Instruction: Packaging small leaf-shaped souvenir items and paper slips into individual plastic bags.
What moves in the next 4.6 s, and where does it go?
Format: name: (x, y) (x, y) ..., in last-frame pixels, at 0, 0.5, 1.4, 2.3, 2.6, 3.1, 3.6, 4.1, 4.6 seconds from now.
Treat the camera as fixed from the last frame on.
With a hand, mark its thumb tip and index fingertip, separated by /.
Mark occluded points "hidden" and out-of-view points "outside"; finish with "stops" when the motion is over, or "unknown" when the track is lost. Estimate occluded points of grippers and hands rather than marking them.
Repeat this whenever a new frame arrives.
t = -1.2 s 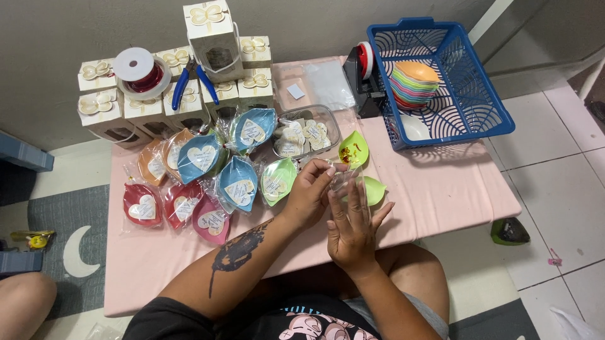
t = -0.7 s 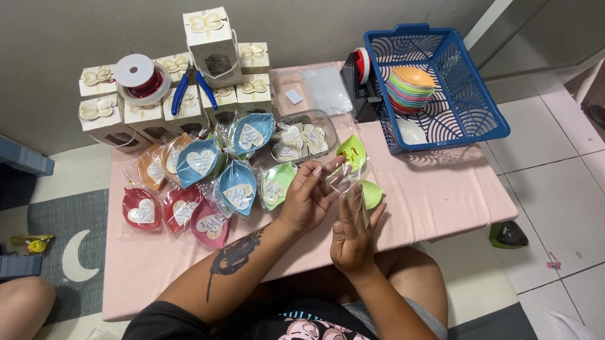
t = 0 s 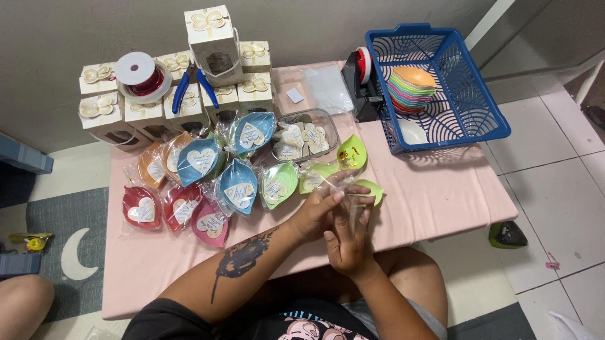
clear plastic bag: (346, 196) (329, 190) (323, 183) (323, 179) (336, 188) (354, 189) (351, 193) (350, 191) (355, 193)
light green leaf-shaped dish: (370, 193) (370, 193) (364, 212) (338, 185) (344, 190) (359, 188) (353, 193) stops
left hand: (343, 193)/(354, 168) (331, 180)/(333, 155) (327, 177)/(320, 149) (333, 183)/(320, 152) (346, 193)/(339, 154) (345, 189)/(344, 162) (340, 181)/(344, 170) (330, 173)/(336, 164) (336, 176)/(343, 166)
right hand: (326, 231)/(335, 196) (354, 236)/(343, 209) (382, 213)/(379, 213) (379, 196)/(359, 184) (375, 192)/(370, 184) (386, 188)/(387, 182) (389, 188)/(386, 185) (385, 189)/(380, 186) (393, 188)/(385, 184)

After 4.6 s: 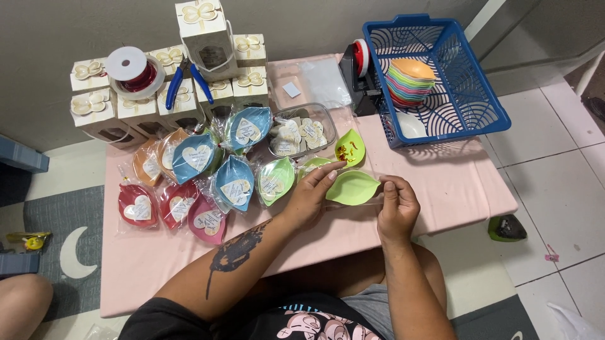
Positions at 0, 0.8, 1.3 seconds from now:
left hand: (334, 172)/(341, 161) (337, 177)/(347, 173) (341, 177)/(354, 182)

